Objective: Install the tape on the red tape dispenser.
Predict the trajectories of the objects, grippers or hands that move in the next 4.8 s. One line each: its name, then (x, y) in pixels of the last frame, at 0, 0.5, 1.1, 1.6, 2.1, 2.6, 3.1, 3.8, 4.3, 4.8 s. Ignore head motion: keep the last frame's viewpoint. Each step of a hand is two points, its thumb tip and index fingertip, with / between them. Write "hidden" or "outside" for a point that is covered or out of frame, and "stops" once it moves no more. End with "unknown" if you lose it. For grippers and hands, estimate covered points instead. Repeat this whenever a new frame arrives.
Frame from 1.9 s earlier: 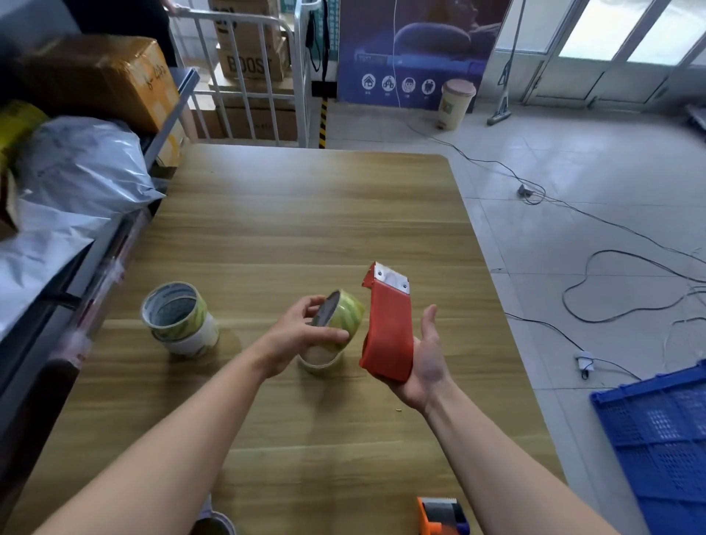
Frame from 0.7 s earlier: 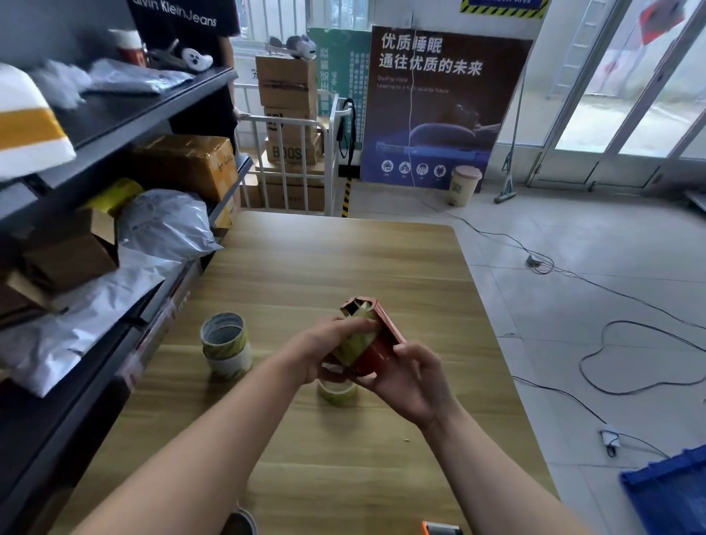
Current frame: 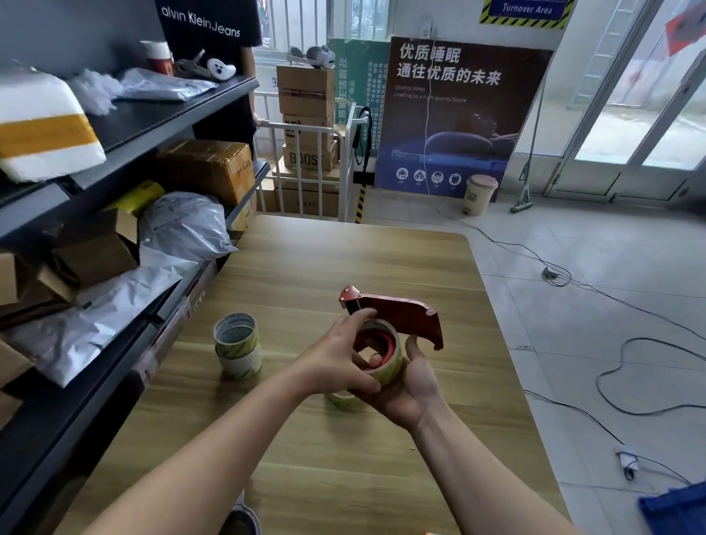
red tape dispenser: (392, 323) (397, 319) (401, 327) (362, 330) (370, 328) (379, 334) (370, 341) (353, 350) (348, 352) (345, 357)
yellow-green tape roll: (376, 351) (377, 348) (376, 354) (374, 340) (372, 327) (370, 313) (363, 314) (355, 322) (351, 322) (349, 329)
left hand: (378, 388)/(375, 308) (381, 393)/(364, 310) (380, 381)/(367, 310) (373, 325)/(368, 310) (385, 336)/(375, 312) (376, 375)/(375, 276) (351, 385)/(352, 293) (347, 344)/(355, 306) (348, 340)/(351, 311) (351, 321)/(347, 326)
right hand: (412, 329)/(361, 337) (406, 326)/(373, 324) (391, 341)/(371, 336) (362, 389)/(351, 344) (381, 335)/(362, 323) (364, 359)/(356, 331) (346, 371)/(337, 333) (332, 383)/(329, 344) (329, 385)/(323, 345) (326, 387)/(322, 347)

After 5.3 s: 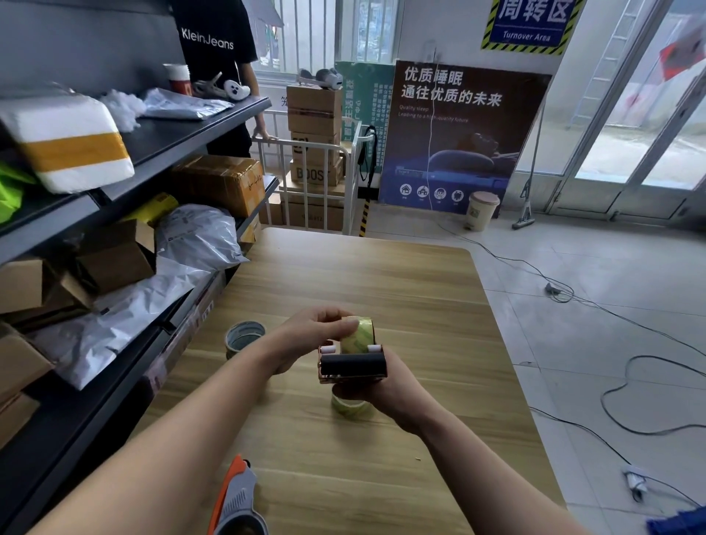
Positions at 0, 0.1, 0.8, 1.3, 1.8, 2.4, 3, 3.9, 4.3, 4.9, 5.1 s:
red tape dispenser: (352, 365) (352, 368) (347, 376) (352, 359) (361, 351) (355, 355) (352, 357) (366, 380) (364, 383) (372, 385) (369, 396)
left hand: (357, 323)/(362, 323) (355, 327)/(361, 322) (351, 323)/(354, 324) (359, 310)/(367, 310) (359, 312)/(368, 311) (360, 315)/(371, 319) (346, 302)/(355, 301) (322, 252)/(326, 249) (320, 239)/(325, 236) (302, 225)/(307, 221) (304, 228)/(308, 225)
right hand: (339, 394)/(335, 360) (341, 395)/(343, 361) (336, 402)/(343, 368) (343, 388)/(348, 352) (351, 383)/(346, 347) (343, 385)/(334, 352) (336, 378)/(336, 361) (351, 392)/(351, 392) (350, 395)/(352, 396) (356, 393)/(355, 389) (349, 403)/(353, 401)

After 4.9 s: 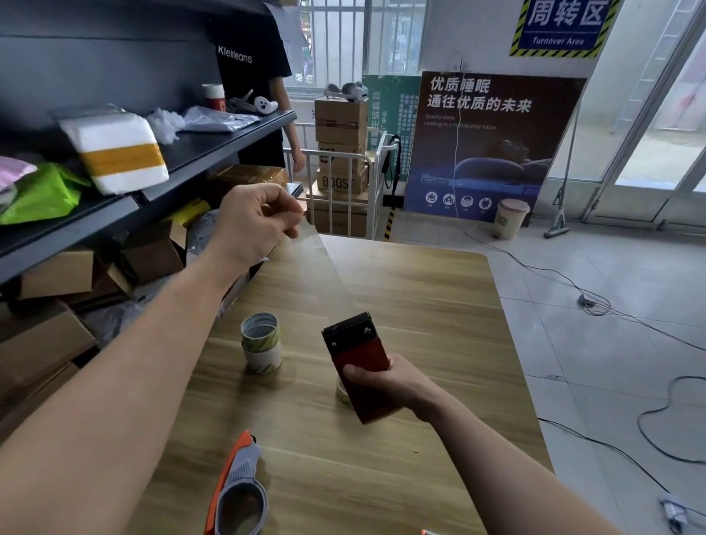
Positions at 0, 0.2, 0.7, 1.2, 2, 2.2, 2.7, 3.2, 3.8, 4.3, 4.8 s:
red tape dispenser: (361, 366) (358, 376) (368, 384) (371, 384) (348, 388) (328, 405) (340, 442) (370, 491) (374, 499) (336, 509) outside
left hand: (297, 218)/(300, 213) (298, 220)/(302, 217) (292, 223)/(297, 222) (316, 241)/(321, 237) (309, 408)/(317, 407) (302, 452)/(309, 454) (306, 501)/(310, 510) outside/(347, 493) outside/(354, 524) outside outside
right hand: (343, 371)/(347, 370) (337, 380)/(344, 381) (349, 388)/(355, 384) (350, 380)/(358, 382) (338, 393)/(328, 384) (334, 408)/(307, 403) (340, 428)/(312, 426) (369, 464)/(341, 476) (370, 485)/(341, 494) (311, 521)/(304, 528) (353, 516)/(344, 506)

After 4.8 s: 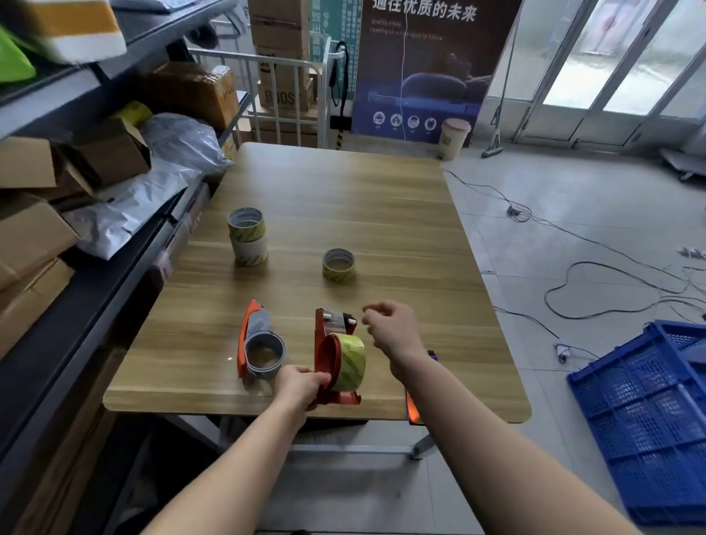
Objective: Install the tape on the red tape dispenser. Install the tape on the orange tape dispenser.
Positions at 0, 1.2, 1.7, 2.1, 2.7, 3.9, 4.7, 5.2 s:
red tape dispenser: (334, 356) (355, 390) (357, 391) (357, 391) (355, 377) stops
yellow-green tape roll: (347, 362) (355, 398) (356, 401) (354, 400) (353, 389) stops
orange and gray tape dispenser: (259, 342) (259, 342) (259, 342) (259, 342) (259, 342) (269, 303) (364, 262) (383, 269)
left hand: (328, 376)/(323, 375) (336, 416)/(343, 415) (331, 422)/(344, 419) (334, 415)/(338, 411) (289, 372)/(289, 375) (263, 306)/(268, 310) (332, 255)/(342, 251) (333, 282)/(340, 269)
right hand: (367, 314)/(358, 312) (372, 388)/(372, 388) (376, 390)/(376, 387) (380, 402)/(375, 394) (326, 347)/(330, 334) (279, 309)/(273, 311) (361, 261)/(359, 270) (374, 266)/(377, 274)

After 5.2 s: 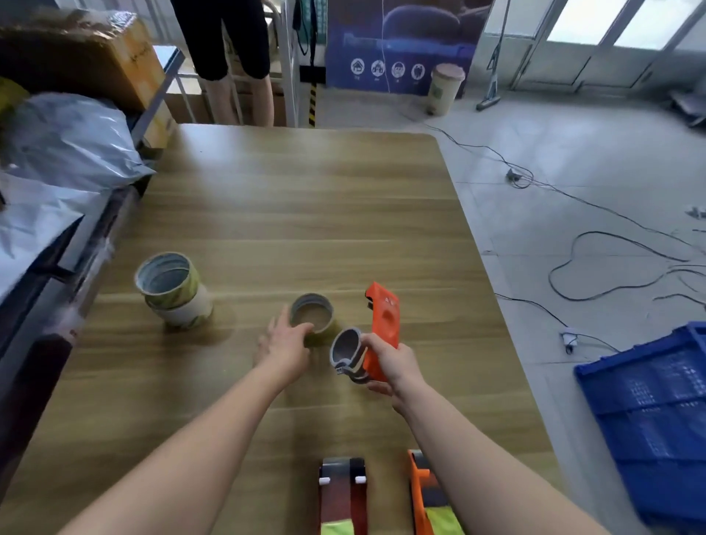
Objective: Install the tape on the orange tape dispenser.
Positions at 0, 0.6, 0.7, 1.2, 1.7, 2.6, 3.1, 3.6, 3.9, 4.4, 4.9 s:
orange and gray tape dispenser: (373, 334) (362, 311) (363, 306) (360, 306) (366, 343) (297, 338) (274, 383) (240, 412) (236, 404) stops
yellow-green tape roll: (312, 315) (315, 323) (313, 317) (320, 316) (340, 373) (268, 357) (266, 342) (263, 325) (261, 326) (264, 318) (266, 321)
left hand: (305, 348)/(314, 324) (323, 312)/(308, 322) (321, 305)/(320, 314) (339, 325)/(317, 276) (363, 412)/(346, 330) (279, 404)/(274, 291) (258, 373)/(283, 345) (255, 379)/(281, 309) (250, 397)/(261, 299) (254, 393)/(267, 293) (255, 391)/(269, 302)
right hand: (360, 337)/(365, 345) (346, 312)/(351, 323) (345, 307)/(349, 320) (338, 310)/(345, 320) (338, 349)/(342, 351) (275, 400)/(260, 351) (264, 458)/(243, 398) (230, 465)/(227, 416) (230, 455)/(220, 389) (231, 446)/(215, 376) (227, 437)/(219, 371)

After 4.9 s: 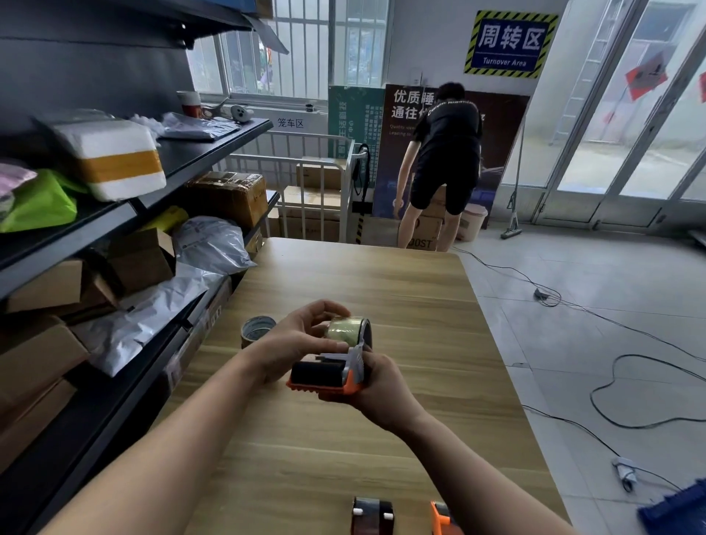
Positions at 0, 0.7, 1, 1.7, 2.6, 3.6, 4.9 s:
orange and gray tape dispenser: (329, 370) (332, 368) (336, 366) (336, 368) (330, 358) (333, 346) (356, 341)
yellow-green tape roll: (346, 333) (350, 333) (353, 332) (354, 336) (347, 330) (355, 321) (365, 318)
left hand: (346, 354)/(351, 320) (350, 353)/(354, 320) (355, 351)/(357, 312) (357, 329)/(364, 323) (355, 309)/(356, 337) (346, 322)/(347, 321) (317, 304)/(322, 305)
right hand: (320, 393)/(320, 355) (325, 391)/(325, 351) (328, 391)/(329, 351) (330, 397)/(332, 360) (324, 390)/(325, 355) (320, 382)/(323, 354) (331, 367)/(348, 340)

